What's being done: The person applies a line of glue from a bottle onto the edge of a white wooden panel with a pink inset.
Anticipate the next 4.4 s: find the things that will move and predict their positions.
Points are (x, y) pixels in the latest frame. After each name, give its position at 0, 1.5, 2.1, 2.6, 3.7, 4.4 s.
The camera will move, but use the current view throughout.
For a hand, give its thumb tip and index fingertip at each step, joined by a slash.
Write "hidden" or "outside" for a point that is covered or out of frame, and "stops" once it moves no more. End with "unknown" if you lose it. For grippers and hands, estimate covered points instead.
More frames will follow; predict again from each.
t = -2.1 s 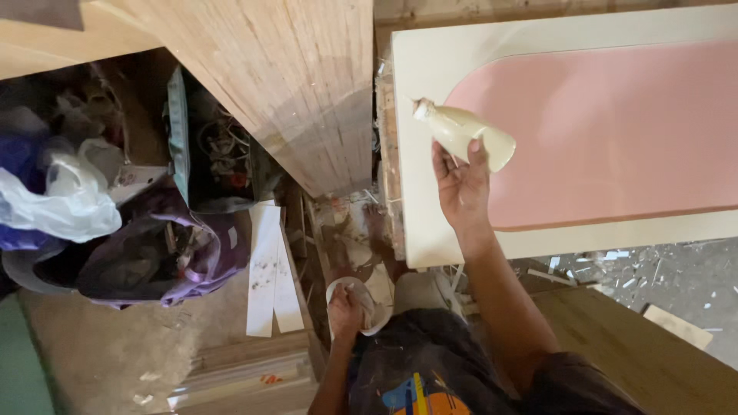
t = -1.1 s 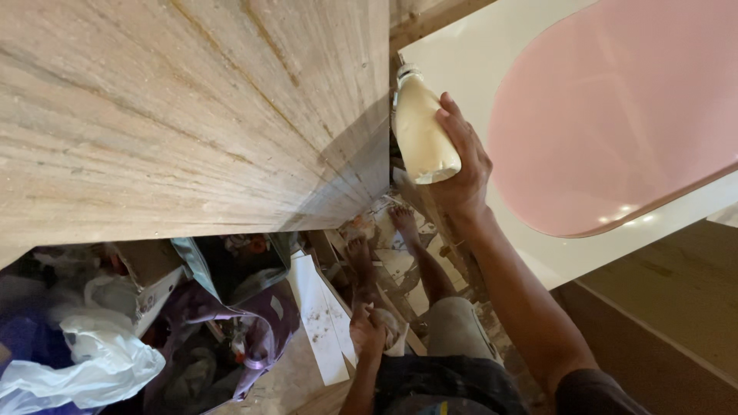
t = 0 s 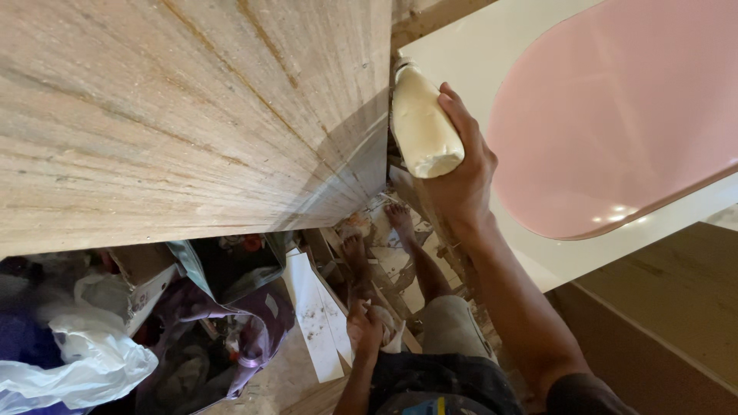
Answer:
plastic glue bottle with nozzle: (423, 121) (434, 147) (437, 184) (419, 153) (450, 228) (465, 283)
left hand: (366, 309)/(367, 304) (359, 309)/(362, 305) (352, 312)/(355, 311) (353, 316)/(354, 307) (346, 326)/(347, 320) (345, 328)/(345, 324)
right hand: (397, 155)/(447, 99) (401, 171)/(454, 133) (419, 194)/(458, 176) (403, 164)/(438, 143) (421, 237)/(468, 225) (456, 291)/(488, 282)

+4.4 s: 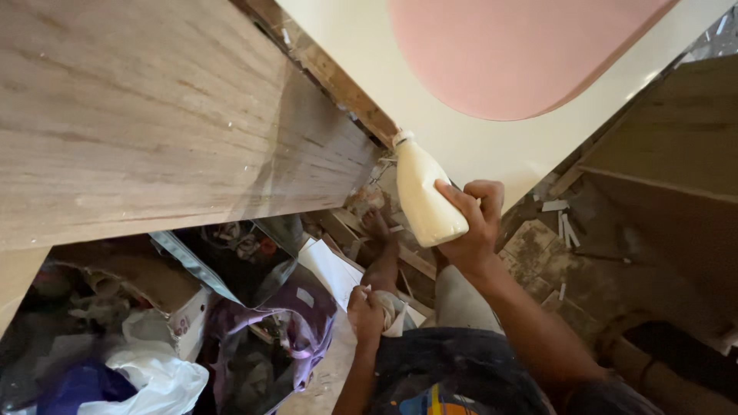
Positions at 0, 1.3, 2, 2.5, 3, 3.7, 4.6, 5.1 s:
plastic glue bottle with nozzle: (427, 193) (514, 281) (559, 312) (600, 294) outside outside outside (634, 171)
small white spreader strip: hidden (363, 300) (368, 302) (368, 303) hidden hidden (648, 171) (648, 169)
left hand: (367, 293)/(368, 290) (370, 305)/(369, 302) (370, 303)/(369, 302) (369, 304)/(367, 302) (411, 306)/(393, 297) (491, 223)/(479, 232) (672, 174)/(667, 176) (654, 182)/(653, 174)
right hand: (424, 206)/(447, 181) (517, 290)/(530, 275) (563, 320)/(569, 304) (635, 304)/(599, 279) outside outside outside (672, 172)/(592, 164)

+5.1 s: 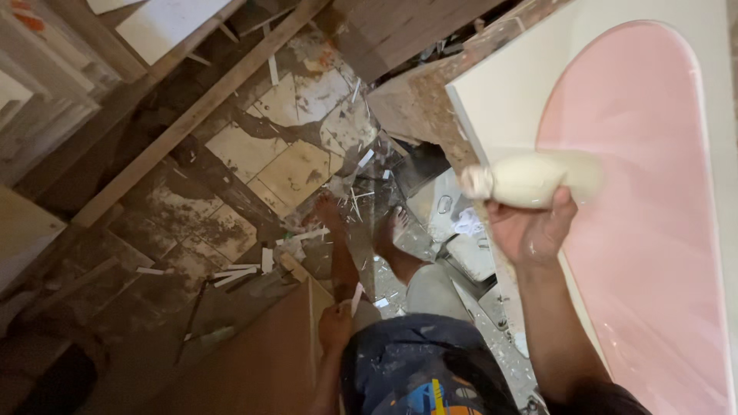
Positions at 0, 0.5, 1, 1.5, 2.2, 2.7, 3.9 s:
plastic glue bottle with nozzle: (533, 180) (488, 161) (488, 157) (491, 159) (497, 175) (491, 171) (505, 189)
right hand: (562, 188)/(527, 156) (459, 179)/(519, 153) (459, 174)/(520, 147) (462, 177)/(520, 147) (469, 188)/(520, 162) (480, 179)/(510, 163) (506, 193)/(520, 183)

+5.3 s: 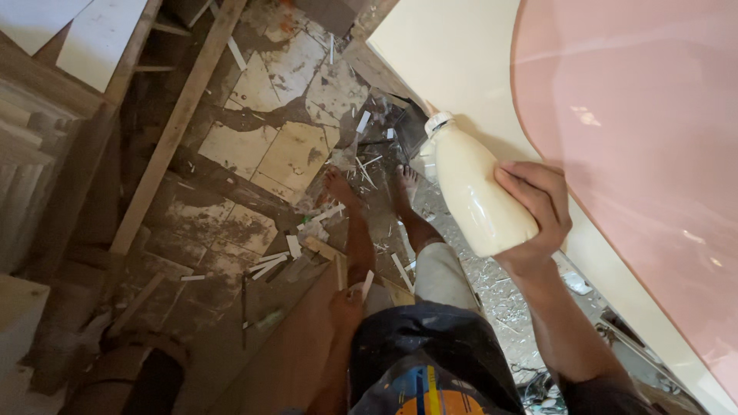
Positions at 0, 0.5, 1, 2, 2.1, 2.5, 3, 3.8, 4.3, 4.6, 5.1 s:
plastic glue bottle with nozzle: (480, 188) (494, 209) (509, 228) (552, 267) (555, 271) (568, 286) (587, 300) (603, 320) (611, 330) (621, 342) (638, 356)
small white spreader strip: (367, 286) (367, 286) (367, 286) (390, 297) (392, 299) (394, 298) (387, 293) (413, 305) (430, 313) (436, 319) (452, 329)
left hand: (355, 290)/(353, 296) (355, 289)/(353, 296) (355, 291)/(351, 296) (381, 303)/(374, 305) (384, 306)/(377, 308) (386, 306)/(383, 308) (377, 305)/(381, 308) (406, 315)/(406, 321) (424, 322)/(424, 328) (431, 328)/(431, 331) (444, 336)/(446, 340)
right hand: (471, 196)/(499, 171) (498, 218)/(510, 197) (513, 240)/(523, 217) (564, 281)/(563, 254) (566, 283)/(566, 259) (576, 299)/(578, 274) (600, 316)/(595, 289) (615, 331)/(613, 311) (624, 350)/(620, 324) (633, 358)/(629, 334) (653, 380)/(645, 347)

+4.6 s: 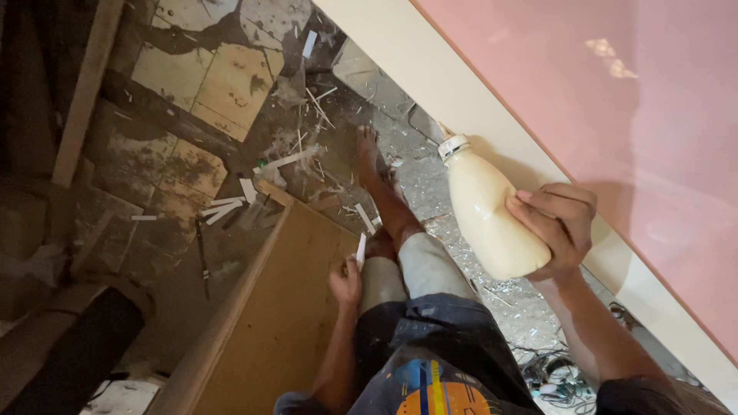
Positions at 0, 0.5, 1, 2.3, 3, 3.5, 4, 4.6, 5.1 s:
plastic glue bottle with nozzle: (491, 211) (523, 236) (545, 257) (612, 326) (632, 352) (643, 360) (657, 378) (675, 394) (681, 397)
small white spreader strip: (361, 250) (381, 263) (395, 276) (434, 301) (444, 309) (450, 324) (455, 330) (463, 340) (468, 353)
left hand: (351, 258)/(355, 264) (370, 270)/(374, 276) (386, 289)/(390, 299) (424, 310)/(425, 315) (434, 314)/(436, 321) (442, 334)/(443, 337) (447, 338)/(449, 342) (453, 348)/(455, 353) (458, 367)/(458, 370)
right hand: (502, 231)/(509, 201) (537, 267)/(537, 226) (562, 259)/(570, 252) (631, 346)/(623, 315) (655, 376)/(641, 343) (666, 372)/(660, 357) (682, 387)/(673, 374) (698, 409)/(687, 389) (684, 405)/(698, 399)

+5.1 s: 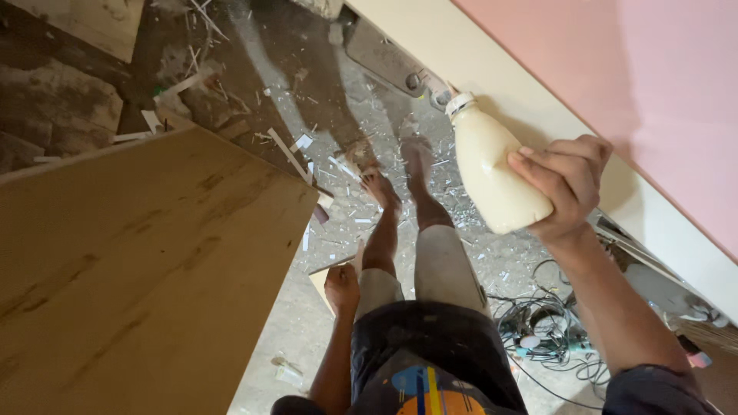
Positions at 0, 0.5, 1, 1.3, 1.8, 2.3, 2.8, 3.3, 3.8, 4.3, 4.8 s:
plastic glue bottle with nozzle: (496, 167) (532, 193) (567, 218) (584, 236) (616, 262) (643, 288) (672, 311) (697, 332) (720, 352) outside outside
small white spreader strip: (359, 256) (384, 262) (402, 268) (406, 270) (418, 273) (437, 279) (460, 286) (472, 289) (481, 316) (490, 321) (497, 333)
left hand: (345, 271)/(348, 277) (372, 273)/(375, 278) (391, 278)/(392, 282) (393, 278)/(396, 284) (407, 282)/(408, 286) (427, 287)/(426, 291) (447, 294)/(448, 305) (462, 297)/(461, 301) (472, 322)/(472, 330) (481, 328)/(481, 337) (489, 341)/(488, 345)
right hand: (503, 181)/(516, 161) (566, 199)/(551, 182) (587, 218)/(577, 210) (606, 237)/(596, 229) (643, 271)/(626, 256) (665, 295)/(654, 284) (692, 316)/(682, 309) (714, 336)/(702, 330) outside/(729, 348) outside outside

